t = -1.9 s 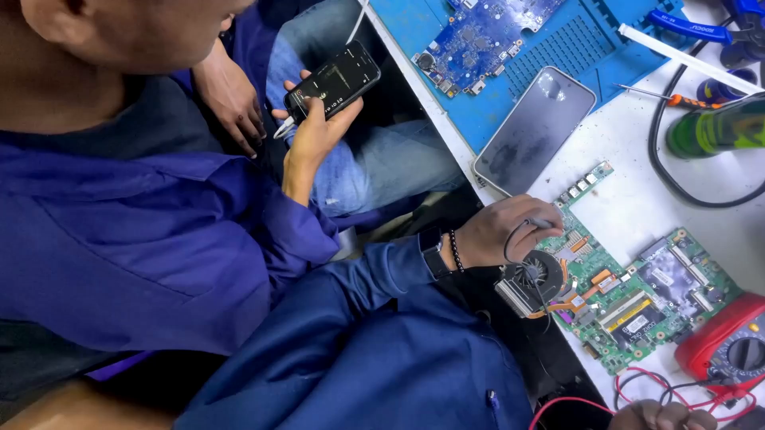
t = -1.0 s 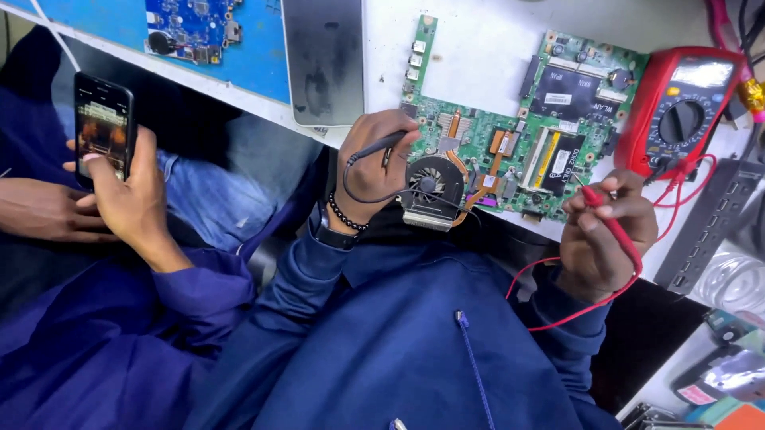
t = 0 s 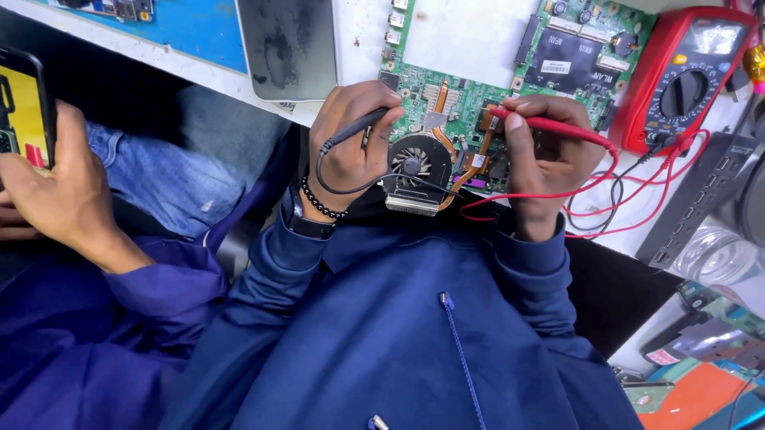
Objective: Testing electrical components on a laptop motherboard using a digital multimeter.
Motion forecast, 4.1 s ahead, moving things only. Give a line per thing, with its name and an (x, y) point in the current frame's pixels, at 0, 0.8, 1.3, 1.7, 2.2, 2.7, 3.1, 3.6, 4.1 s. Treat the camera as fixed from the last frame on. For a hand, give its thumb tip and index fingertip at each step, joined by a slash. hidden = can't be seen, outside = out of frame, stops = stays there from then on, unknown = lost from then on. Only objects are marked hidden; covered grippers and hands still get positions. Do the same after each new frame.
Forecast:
red multimeter probe: (552, 125) (545, 127) (547, 130) (544, 132) (542, 138) stops
right hand: (515, 112)/(524, 111) (512, 112)/(522, 114) (511, 114)/(522, 116) (510, 113)/(518, 115) (506, 120)/(516, 122) stops

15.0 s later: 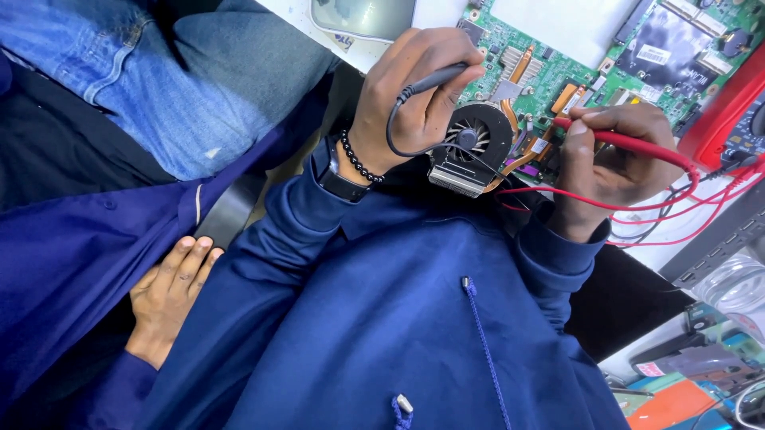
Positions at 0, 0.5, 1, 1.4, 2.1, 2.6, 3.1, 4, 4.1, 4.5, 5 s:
red multimeter probe: (623, 140) (607, 149) (594, 147) (610, 151) (704, 363) (722, 306) (702, 264) (669, 227) stops
left hand: (475, 68)/(472, 53) (474, 67)/(472, 57) (473, 67)/(471, 56) (473, 67)/(471, 56) (491, 68)/(490, 47) (486, 71)/(481, 59) (486, 69)/(479, 57) (490, 66)/(484, 54) stops
right hand: (584, 117)/(593, 121) (569, 121)/(577, 131) (555, 118)/(565, 123) (567, 120)/(582, 130) (741, 382)/(736, 369) (703, 314)/(733, 327) (687, 269)/(725, 262) (638, 201)/(653, 211) (641, 203)/(653, 213) stops

